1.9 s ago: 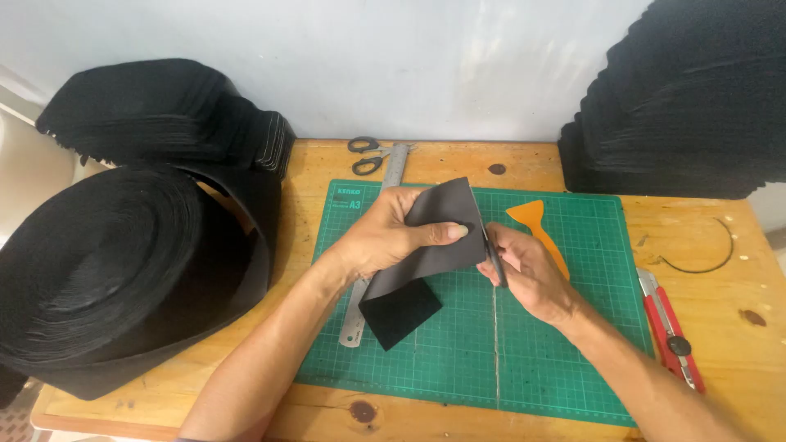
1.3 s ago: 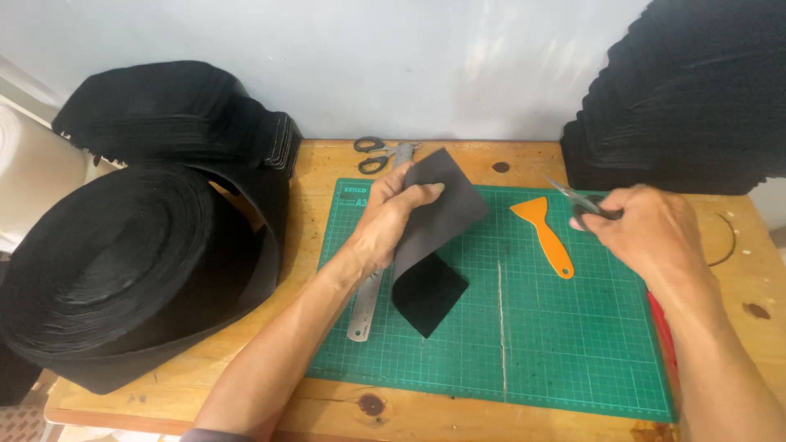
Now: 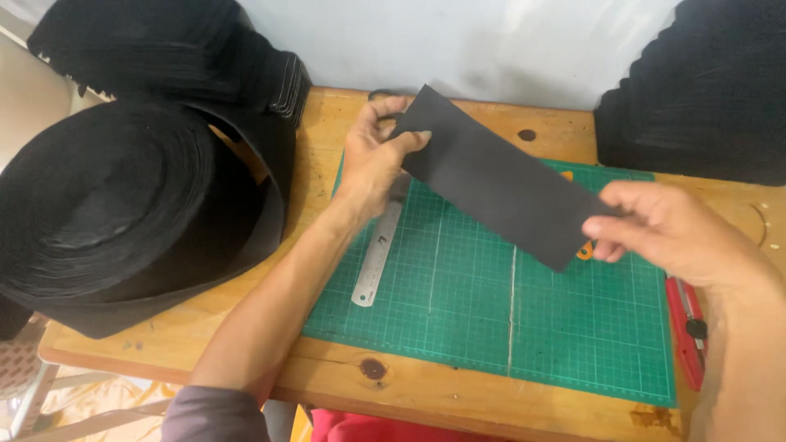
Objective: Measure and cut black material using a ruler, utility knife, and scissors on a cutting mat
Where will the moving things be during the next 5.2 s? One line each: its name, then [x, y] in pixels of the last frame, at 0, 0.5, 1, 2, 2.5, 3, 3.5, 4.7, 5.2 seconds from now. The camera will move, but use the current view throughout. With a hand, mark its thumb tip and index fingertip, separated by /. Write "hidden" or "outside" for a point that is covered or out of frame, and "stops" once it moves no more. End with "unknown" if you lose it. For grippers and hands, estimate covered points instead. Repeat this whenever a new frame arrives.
black rectangular strip of material: [501, 182] [520, 262] [509, 273] [508, 280] [506, 280] [516, 286] [521, 292] [496, 275] [491, 267]
left hand: [423, 136]/[407, 106] [423, 255]/[415, 225] [404, 242]/[419, 221] [396, 269]/[404, 239] [391, 268]/[397, 241] [391, 277]/[400, 248] [386, 272]/[395, 248] [376, 260]/[392, 244] [400, 269]/[399, 242]
right hand: [591, 231]/[593, 233] [618, 261]/[623, 257] [611, 272]/[613, 267] [611, 308]/[620, 293] [610, 307]/[610, 292] [625, 317]/[624, 303] [637, 326]/[636, 312] [603, 297]/[601, 285] [588, 286]/[586, 274]

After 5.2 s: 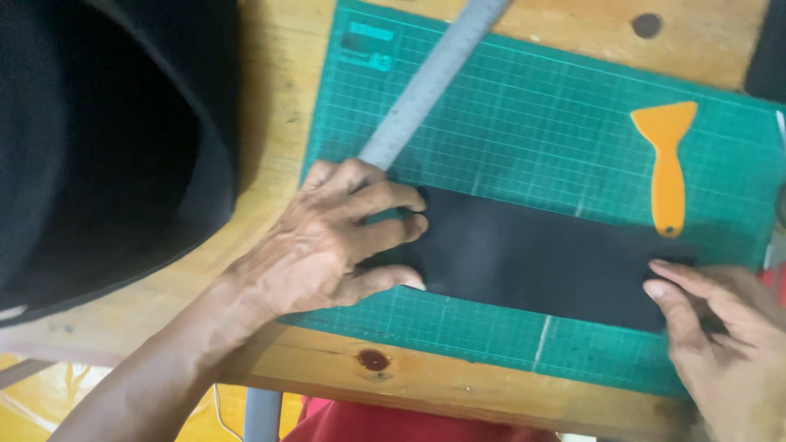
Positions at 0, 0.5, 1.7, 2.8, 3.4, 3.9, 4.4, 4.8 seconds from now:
right hand: [657, 277]/[660, 262] [657, 278]/[663, 267] [659, 281]/[661, 267] [653, 284]/[661, 265] [616, 321]/[641, 284] [537, 293]/[510, 260] [646, 313]/[639, 278] [673, 320]/[650, 290]

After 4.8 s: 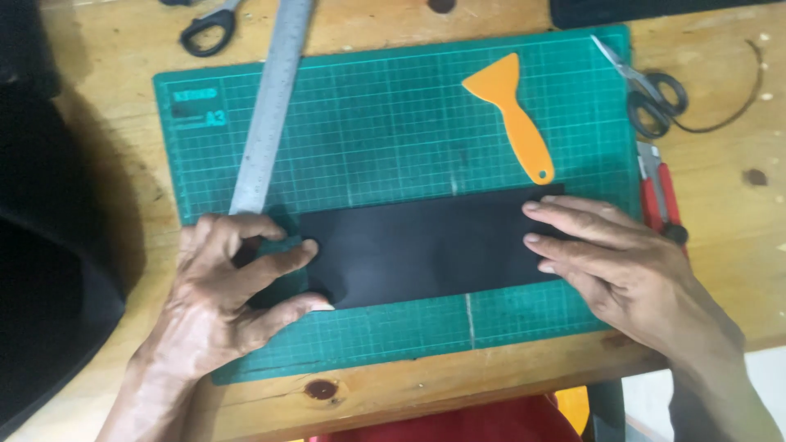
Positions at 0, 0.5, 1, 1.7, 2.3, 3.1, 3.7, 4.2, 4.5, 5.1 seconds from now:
black rectangular strip of material: [436, 247] [449, 242] [461, 238] [455, 237] [432, 247] stops
steel ruler: [265, 120] [265, 120] [265, 120] [265, 120] [265, 120] [265, 120] [265, 120] [258, 161] [247, 166] [260, 159]
orange plastic scraper: [513, 115] [513, 115] [513, 115] [513, 115] [513, 115] [512, 112] [573, 64] stops
left hand: [320, 305]/[311, 253] [268, 331]/[293, 268] [272, 331]/[291, 262] [291, 314]/[295, 264] [303, 284]/[278, 278] [531, 232]/[532, 227] [562, 280]/[562, 227] [554, 280]/[548, 245] [542, 269]/[541, 239] [533, 269]/[544, 223]
right hand: [554, 263]/[527, 243] [558, 257]/[537, 237] [570, 252]/[553, 223] [559, 255]/[542, 232] [546, 266]/[519, 247] [581, 207]/[547, 188] [619, 146]/[613, 121] [296, 114]/[295, 121] [292, 74]/[284, 79] [558, 259]/[556, 246]

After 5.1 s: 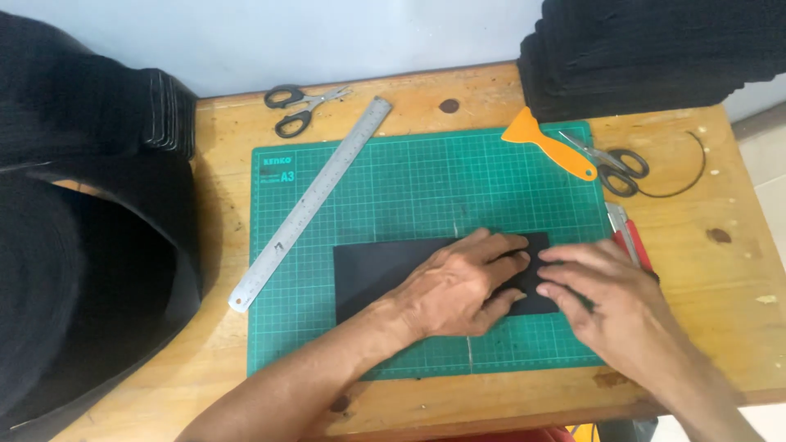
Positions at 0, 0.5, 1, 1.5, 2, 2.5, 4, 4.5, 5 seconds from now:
steel ruler: [313, 200] [313, 200] [317, 202] [397, 213] [508, 270] [518, 273] [543, 273] [542, 276] [538, 277]
orange plastic scraper: [547, 144] [547, 144] [547, 144] [547, 144] [547, 144] [547, 144] [547, 144] [555, 140] [547, 162]
left hand: [518, 293]/[526, 256] [346, 195]/[317, 161] [318, 223]/[292, 187] [409, 221]/[411, 200] [525, 290]/[507, 226] [514, 281]/[514, 241] [555, 292]/[546, 239] stops
right hand: [540, 286]/[539, 278] [550, 296]/[542, 280] [551, 296]/[543, 281] [547, 295]/[543, 279] [549, 294]/[541, 277] [509, 369]/[520, 325] [591, 215]/[559, 177] [574, 180]/[582, 170] [559, 175]/[587, 187]

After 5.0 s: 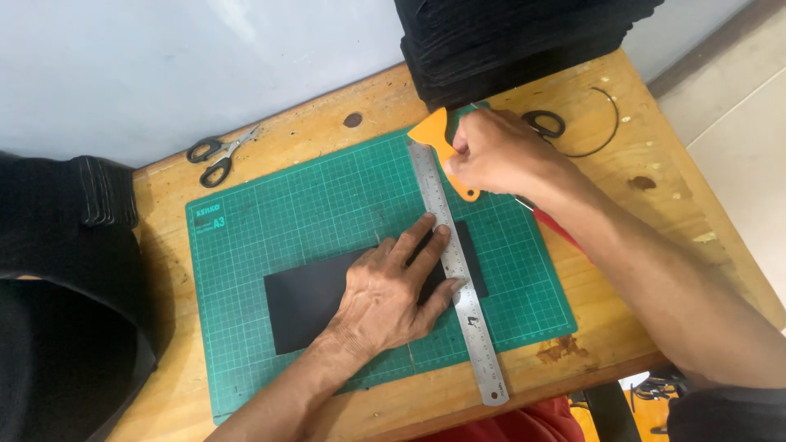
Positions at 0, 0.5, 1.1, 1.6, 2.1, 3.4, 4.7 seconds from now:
orange plastic scraper: [443, 152] [583, 151] [584, 158] stops
thin curved black offcut: [612, 134] [612, 134] [612, 134] [643, 120] hidden hidden hidden
right hand: [458, 162]/[479, 168] [583, 168]/[592, 152] [625, 128]/[640, 151] [702, 78]/[693, 88] [614, 322]/[629, 292] [468, 414]/[488, 353] [473, 408]/[490, 353]

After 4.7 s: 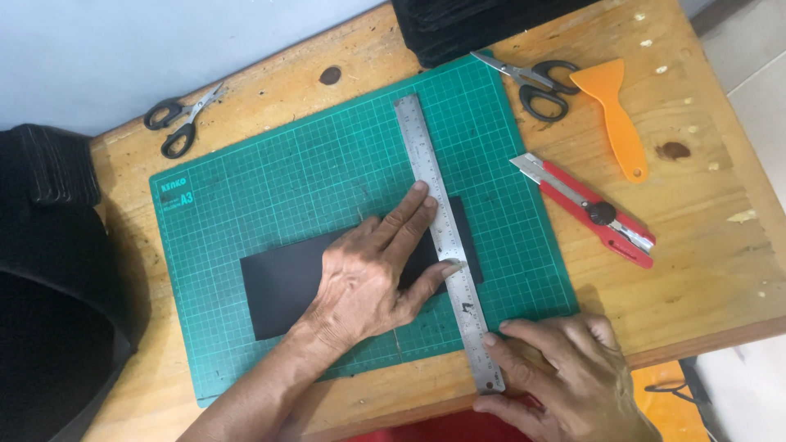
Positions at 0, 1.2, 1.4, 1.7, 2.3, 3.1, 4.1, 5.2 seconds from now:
black rectangular strip of material: [360, 268] [360, 268] [360, 268] [360, 268] [360, 268] [326, 269] [310, 278] [325, 270]
steel ruler: [448, 243] [447, 237] [448, 240] [447, 241] [453, 233] [593, 182] [593, 183] [536, 194]
left hand: [454, 267]/[431, 200] [456, 274]/[432, 200] [456, 275]/[432, 201] [438, 259]/[428, 202] [267, 308]/[230, 250] [203, 323]/[224, 281] [170, 352]/[218, 287] [200, 340]/[229, 276]
right hand: [467, 401]/[488, 343] [473, 410]/[489, 343] [469, 353]/[474, 300] [457, 314]/[462, 276] [463, 305]/[472, 272] [660, 235]/[614, 236] [668, 277]/[616, 276] [568, 265]/[562, 234]

